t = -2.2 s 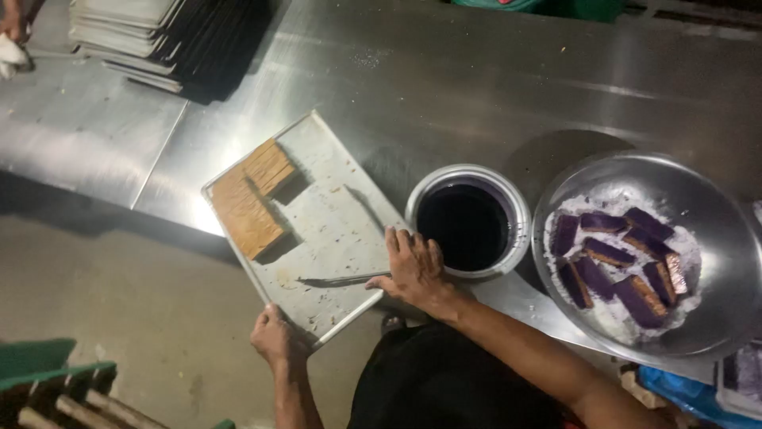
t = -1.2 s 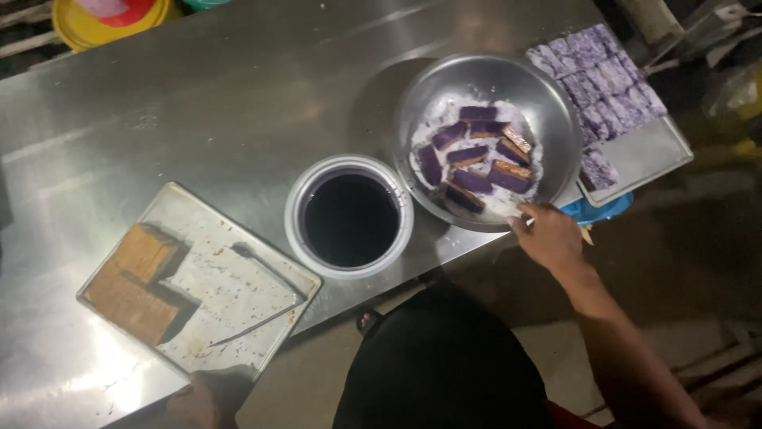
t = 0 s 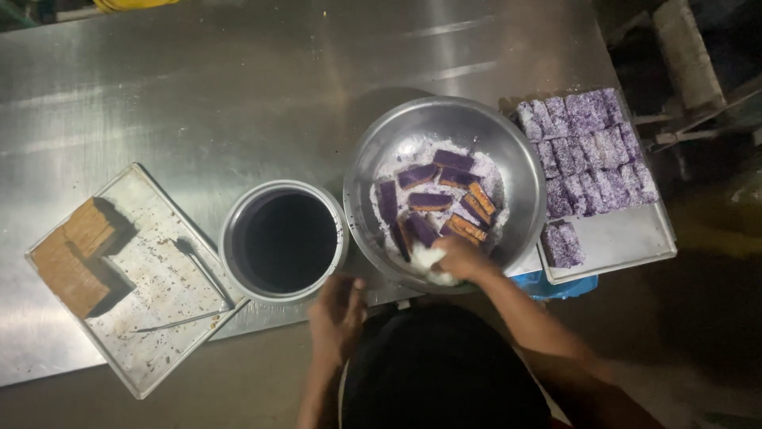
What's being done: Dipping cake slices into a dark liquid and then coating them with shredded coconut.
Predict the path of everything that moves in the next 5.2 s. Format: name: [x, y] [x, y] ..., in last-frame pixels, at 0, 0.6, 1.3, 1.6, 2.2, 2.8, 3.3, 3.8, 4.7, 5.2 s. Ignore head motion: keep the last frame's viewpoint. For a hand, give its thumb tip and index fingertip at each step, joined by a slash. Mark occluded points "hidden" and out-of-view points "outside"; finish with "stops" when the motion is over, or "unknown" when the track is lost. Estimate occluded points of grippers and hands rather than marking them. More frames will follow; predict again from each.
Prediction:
large steel bowl of shredded coconut: [444, 194] [445, 173] [440, 167] [444, 155] [437, 160] [437, 173] [438, 173] stops
left hand: [355, 282]/[354, 281] [399, 248]/[400, 249] [404, 249]/[408, 246] [400, 238]/[401, 249] [399, 232]/[401, 239] [387, 244]/[390, 244] [388, 242]/[392, 243] [388, 241]/[390, 240] [393, 249]/[394, 247] [398, 247]/[400, 246]
right hand: [434, 260]/[436, 249] [478, 167]/[482, 153] [487, 157]/[493, 139] [480, 149]/[492, 130] [479, 148]/[484, 129] [468, 141]/[468, 148] [457, 185]/[468, 163] [453, 190]/[462, 170] [467, 195]/[473, 170] [462, 203]/[468, 188]

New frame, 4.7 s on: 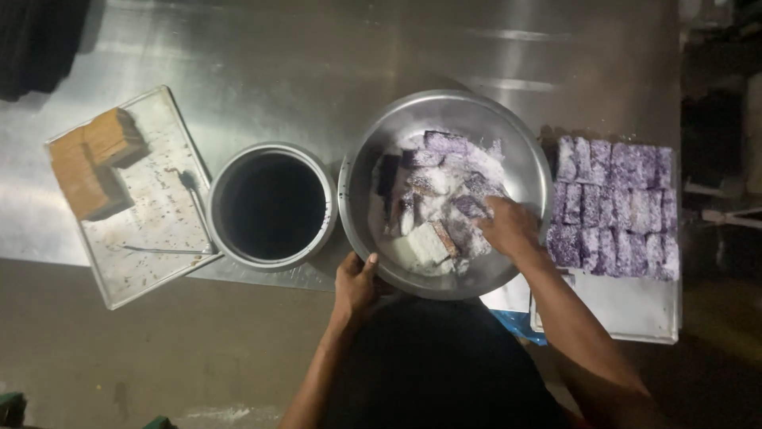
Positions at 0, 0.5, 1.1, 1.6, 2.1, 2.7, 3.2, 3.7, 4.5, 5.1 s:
purple coconut-coated cake slice: [432, 242] [432, 242] [432, 242] [432, 242] [432, 242] [432, 242] [432, 242] [432, 242] [421, 239] [405, 243]
right hand: [470, 223]/[485, 198] [463, 229]/[475, 215] [463, 237]/[467, 214] [465, 215]/[469, 200] [447, 212]/[451, 194] [467, 240]/[476, 210] [460, 248]/[470, 221] [459, 244]/[470, 228] [423, 253]/[437, 230] [448, 246]/[457, 226]

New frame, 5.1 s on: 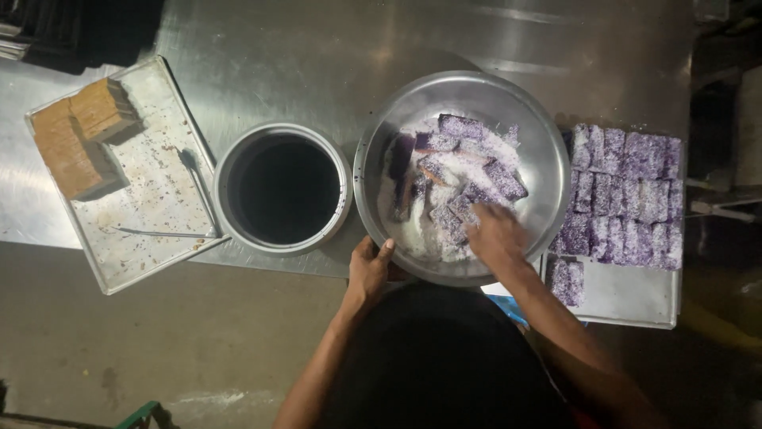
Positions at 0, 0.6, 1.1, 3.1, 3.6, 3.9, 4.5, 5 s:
purple coconut-coated cake slice: [451, 222] [449, 222] [444, 229] [690, 160] [669, 162] [635, 169] [675, 166] [675, 166]
right hand: [459, 230]/[468, 211] [445, 243]/[458, 227] [448, 247]/[455, 224] [699, 155]/[699, 151] [675, 150]/[673, 144] [665, 158]/[662, 156] [718, 141]/[714, 137] [504, 207]/[500, 193]

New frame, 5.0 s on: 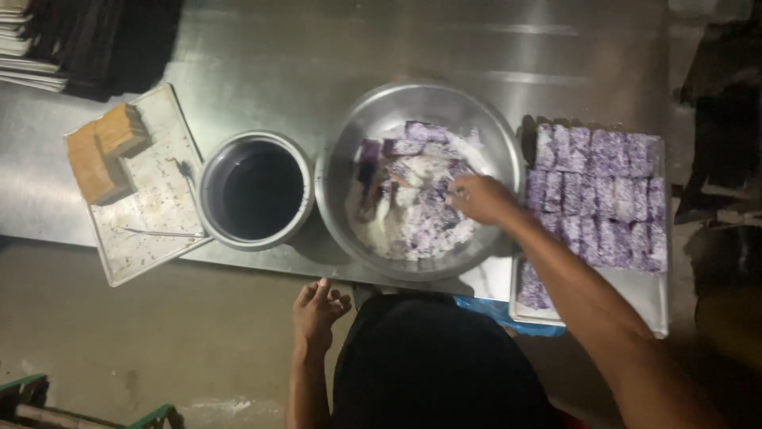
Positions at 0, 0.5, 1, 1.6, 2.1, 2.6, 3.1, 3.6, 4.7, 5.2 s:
purple coconut-coated cake slice: hidden [408, 169] [411, 197] [406, 228] [412, 225] [413, 221] [427, 213] [528, 194] [662, 151] [662, 149]
left hand: [324, 282]/[328, 287] [308, 278]/[313, 283] [297, 274]/[303, 280] [302, 274]/[307, 279] [306, 275]/[312, 282] [317, 275]/[321, 284] [356, 301]/[348, 291] [381, 310]/[382, 300] unknown
right hand: [451, 200]/[449, 187] [411, 185]/[412, 154] [412, 215]/[418, 191] [400, 188]/[402, 167] [400, 234]/[406, 211] [415, 234]/[420, 217] [424, 228]/[429, 212] [528, 210]/[528, 198] [651, 147]/[657, 154] [649, 145]/[654, 154]

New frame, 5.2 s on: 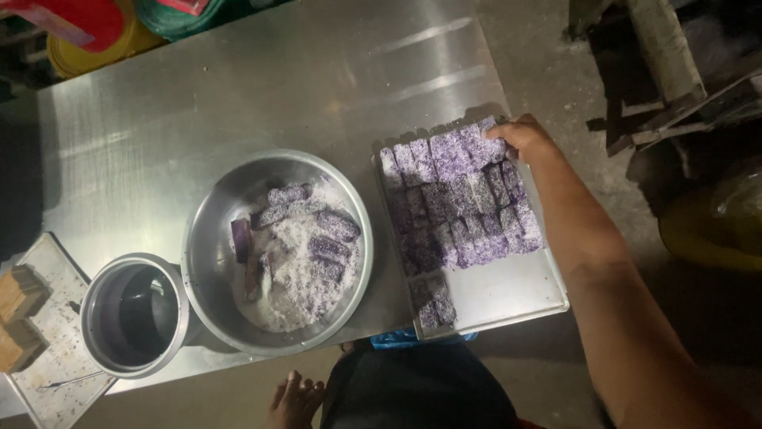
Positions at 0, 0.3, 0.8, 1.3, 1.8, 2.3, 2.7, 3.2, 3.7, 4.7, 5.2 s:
purple coconut-coated cake slice: [338, 225] [338, 225] [338, 225] [338, 225] [338, 225] [313, 238] [298, 256] [294, 254] [294, 255] [452, 309] [448, 311]
left hand: [313, 396]/[314, 382] [315, 394]/[310, 381] [304, 409]/[311, 388] [300, 408]/[308, 394] [287, 387]/[285, 380] [221, 400]/[230, 401] outside [177, 417]/[188, 416] [234, 398]/[239, 395] [264, 396]/[268, 394] [262, 380]/[265, 390]
right hand: [484, 137]/[496, 140] [486, 135]/[501, 127] [487, 139]/[503, 117] [484, 145]/[498, 124] [459, 130]/[466, 106] [305, 256]/[313, 232] [292, 267]/[296, 244] [293, 261]/[302, 244] [297, 273]/[296, 250] [448, 307]/[464, 288] [452, 313]/[470, 295]

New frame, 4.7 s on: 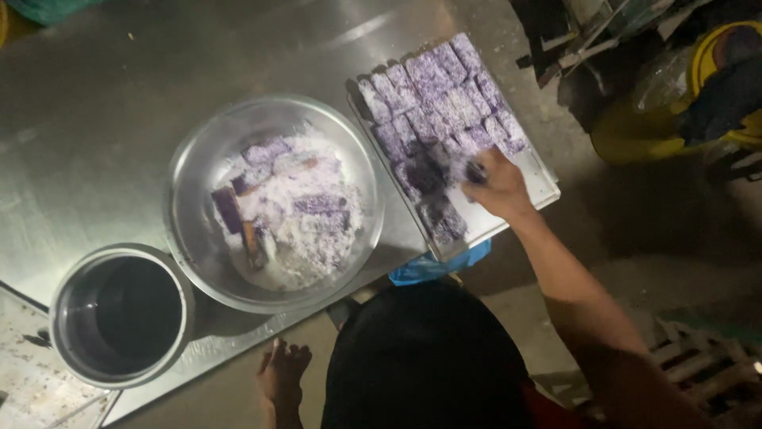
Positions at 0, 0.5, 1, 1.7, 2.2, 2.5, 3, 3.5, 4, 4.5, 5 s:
purple coconut-coated cake slice: [472, 170] [461, 195] [441, 224] stops
purple coconut-coated cake slice: [295, 163] [295, 163] [295, 163] [275, 169] [278, 177] [280, 187] [255, 175] [281, 165] [376, 156] [470, 187] [474, 203]
left hand: [295, 359]/[298, 355] [292, 333]/[298, 343] [286, 368]/[286, 367] outside [230, 428]/[240, 428] [233, 425]/[243, 424] [238, 427]/[248, 428] [250, 421]/[259, 427] [272, 380]/[276, 390] [271, 352]/[277, 360] [264, 377]/[271, 381]
right hand: [460, 189]/[470, 167] [459, 210]/[470, 190] [422, 191]/[426, 169] [288, 187]/[278, 169] [287, 189]/[271, 175] [289, 202]/[283, 184] [276, 181]/[255, 183] [303, 186]/[288, 177] [381, 174]/[381, 139] [469, 201]/[481, 182] [424, 172]/[428, 153]

